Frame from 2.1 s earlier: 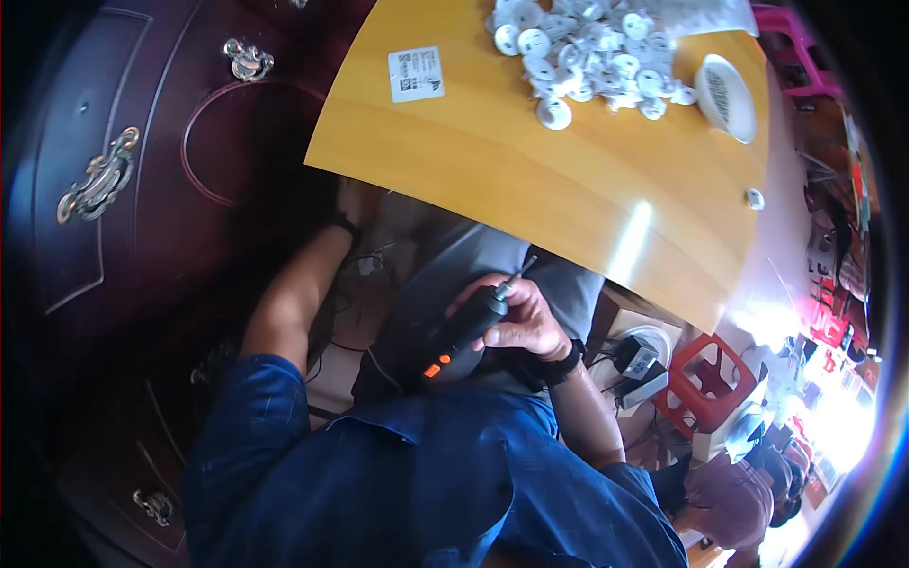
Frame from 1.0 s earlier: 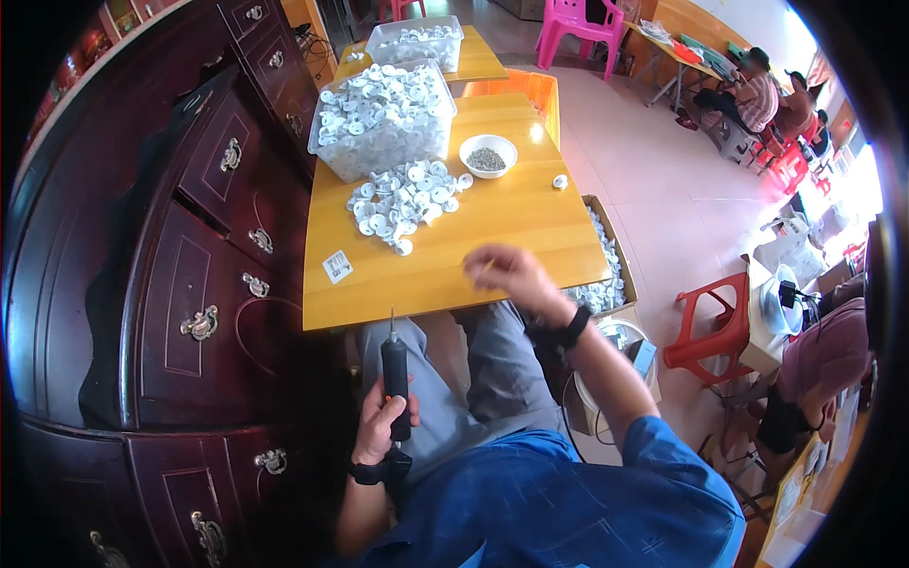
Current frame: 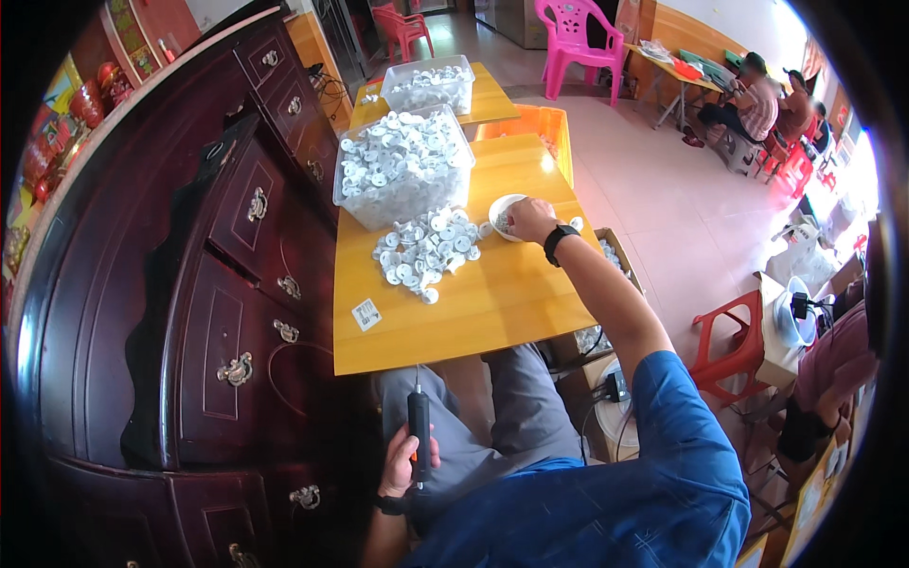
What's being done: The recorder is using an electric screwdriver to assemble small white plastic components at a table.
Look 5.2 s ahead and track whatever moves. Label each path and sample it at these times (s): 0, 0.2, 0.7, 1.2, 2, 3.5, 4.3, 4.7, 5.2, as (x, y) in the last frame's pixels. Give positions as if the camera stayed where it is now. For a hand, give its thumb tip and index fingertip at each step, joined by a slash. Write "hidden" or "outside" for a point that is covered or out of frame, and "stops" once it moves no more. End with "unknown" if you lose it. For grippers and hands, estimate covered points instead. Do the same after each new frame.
black electric screwdriver: (419, 429) (419, 428) (417, 422) (417, 424) (420, 424) (417, 416) (423, 411) (423, 395) (429, 394)
small white plastic component: (430, 295) (430, 295) (430, 295) (430, 295) (430, 295) (430, 295) (438, 298) (442, 311) (440, 317)
left hand: (414, 438)/(429, 427) (415, 437)/(429, 427) (411, 431)/(428, 423) (412, 431)/(428, 424) (415, 431)/(428, 422) (409, 421)/(428, 408) (418, 420)/(429, 414) (422, 403)/(431, 393) (427, 400)/(437, 394)
right hand: (512, 225)/(511, 222) (511, 226)/(509, 222) (506, 228)/(510, 223) (507, 215)/(510, 214) (456, 289)/(454, 286) (431, 325)/(428, 317) (437, 301)/(436, 292) (442, 313)/(437, 306) (438, 317)/(434, 309)

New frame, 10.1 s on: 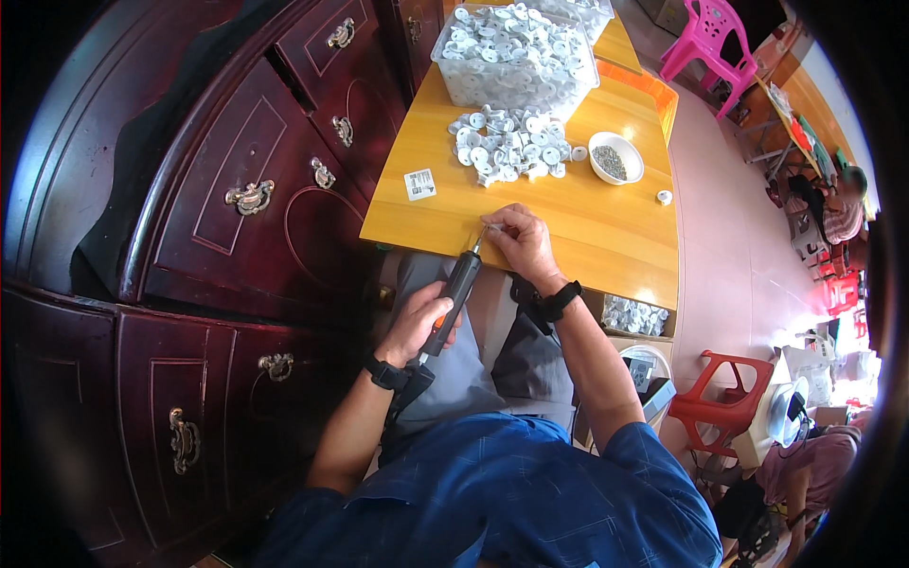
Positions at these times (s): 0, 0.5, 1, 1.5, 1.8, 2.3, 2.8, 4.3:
black electric screwdriver: (452, 297) (452, 297) (454, 296) (456, 303) (449, 304) (448, 303) (432, 311) (431, 328)
small white plastic component: (491, 227) (492, 226) (492, 225) (525, 216) (608, 218) hidden hidden (663, 223)
right hand: (491, 233)/(487, 221) (491, 233)/(488, 222) (489, 231)/(488, 220) (518, 215)/(517, 209) (604, 220)/(602, 212) (610, 159)/(612, 157) (601, 164)/(607, 162) (473, 245)/(471, 240)

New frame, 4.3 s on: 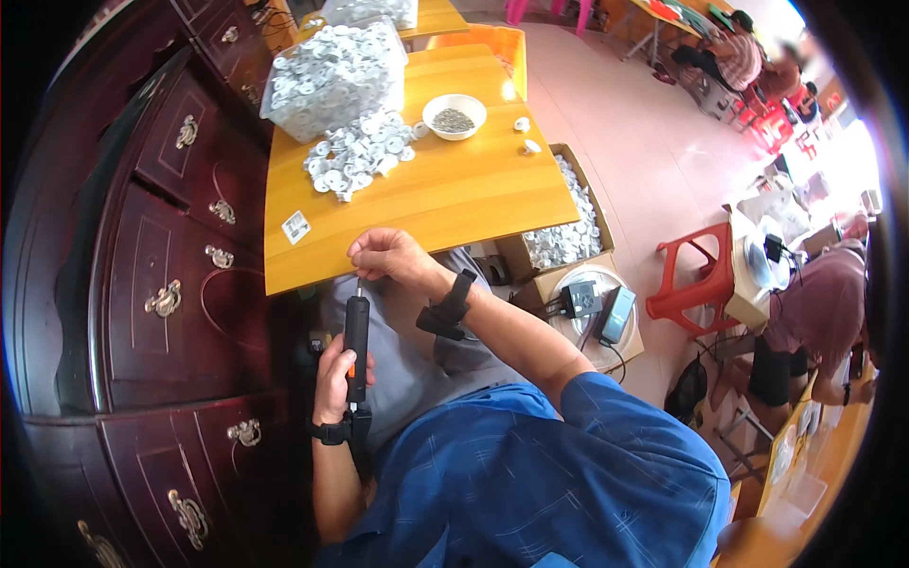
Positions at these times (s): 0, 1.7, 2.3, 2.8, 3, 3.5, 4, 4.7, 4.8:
black electric screwdriver: (355, 345) (363, 330) (383, 314) (381, 308) (384, 304) stops
small white plastic component: hidden (414, 185) (419, 202) (408, 214) (406, 216) (406, 219) stops
left hand: (353, 351)/(365, 346) (355, 341)/(370, 334) (379, 323)/(389, 314) (379, 314)/(389, 312) (382, 309)/(391, 308) stops
right hand: (356, 256)/(353, 253) (408, 187)/(405, 179) (414, 203)/(409, 195) (405, 220)/(397, 211) (402, 222)/(396, 214) (400, 224)/(396, 216) stops

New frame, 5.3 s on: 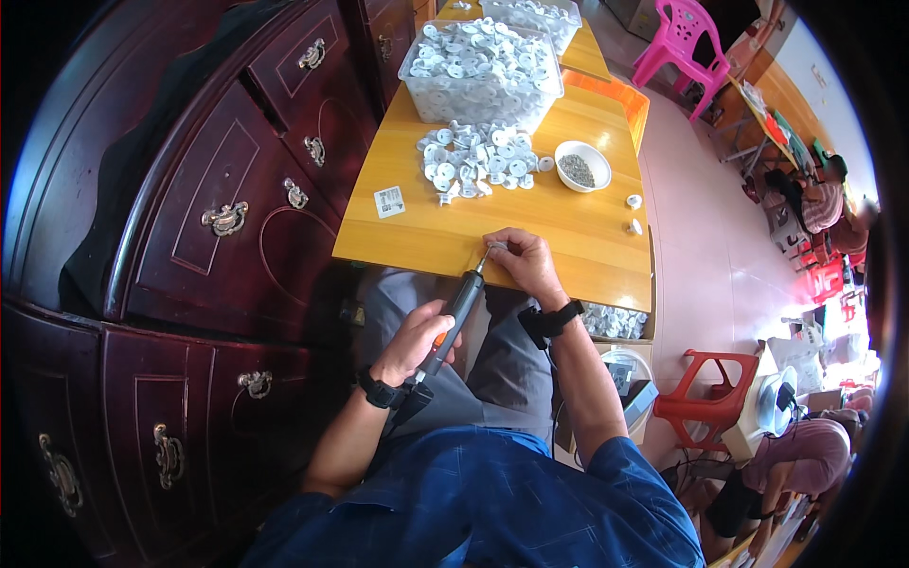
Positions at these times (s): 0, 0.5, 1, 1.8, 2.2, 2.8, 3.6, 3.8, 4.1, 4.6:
black electric screwdriver: (456, 315) (456, 314) (453, 314) (453, 312) (456, 311) (440, 324) (423, 340) stops
small white plastic component: (496, 246) (496, 244) (493, 244) (497, 244) (499, 244) (576, 232) hidden hidden hidden hidden
left hand: (452, 315)/(459, 324) (450, 315)/(459, 320) (450, 316)/(455, 321) (448, 312)/(455, 318) (447, 308)/(466, 313) (426, 320)/(458, 325) (411, 340)/(436, 340) stops
right hand: (491, 250)/(489, 241) (489, 249)/(488, 239) (488, 249)/(487, 240) (488, 248)/(486, 239) (488, 246)/(485, 238) (566, 229)/(564, 225) (576, 170)/(576, 167) (574, 173)/(576, 171) (572, 173)/(574, 173) (573, 166)/(576, 167)

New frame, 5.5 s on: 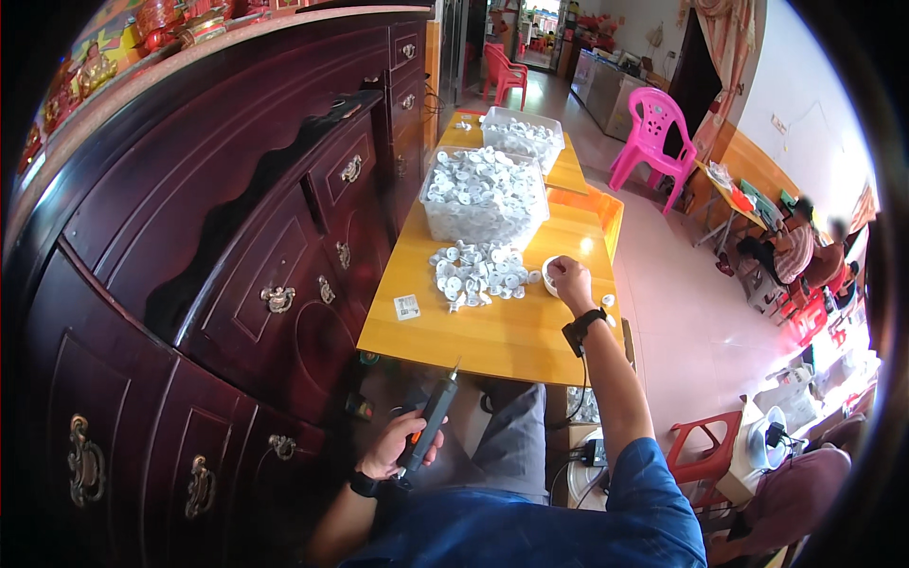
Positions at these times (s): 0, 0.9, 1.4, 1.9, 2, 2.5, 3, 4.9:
black electric screwdriver: (433, 417) (432, 418) (428, 417) (415, 404) (412, 403) (413, 403) (432, 401) (458, 385)
small white plastic component: hidden hidden hidden hidden (468, 303) (473, 304) (491, 317) (492, 329)
small white plastic component: (453, 308) (453, 308) (453, 308) (453, 308) (452, 307) (433, 308) stops
left hand: (424, 421)/(443, 421) (423, 417)/(438, 420) (419, 416)/(440, 418) (410, 404)/(427, 402) (407, 404)/(424, 401) (407, 404)/(421, 403) (426, 403)/(440, 402) (460, 386)/(462, 391)
right hand: (549, 267)/(551, 267) (463, 347)/(460, 344) (464, 344)/(460, 344) (466, 312)/(468, 302) (463, 308)/(467, 297) (472, 305)/(477, 306) (484, 322)/(488, 313) (488, 328)/(484, 322)

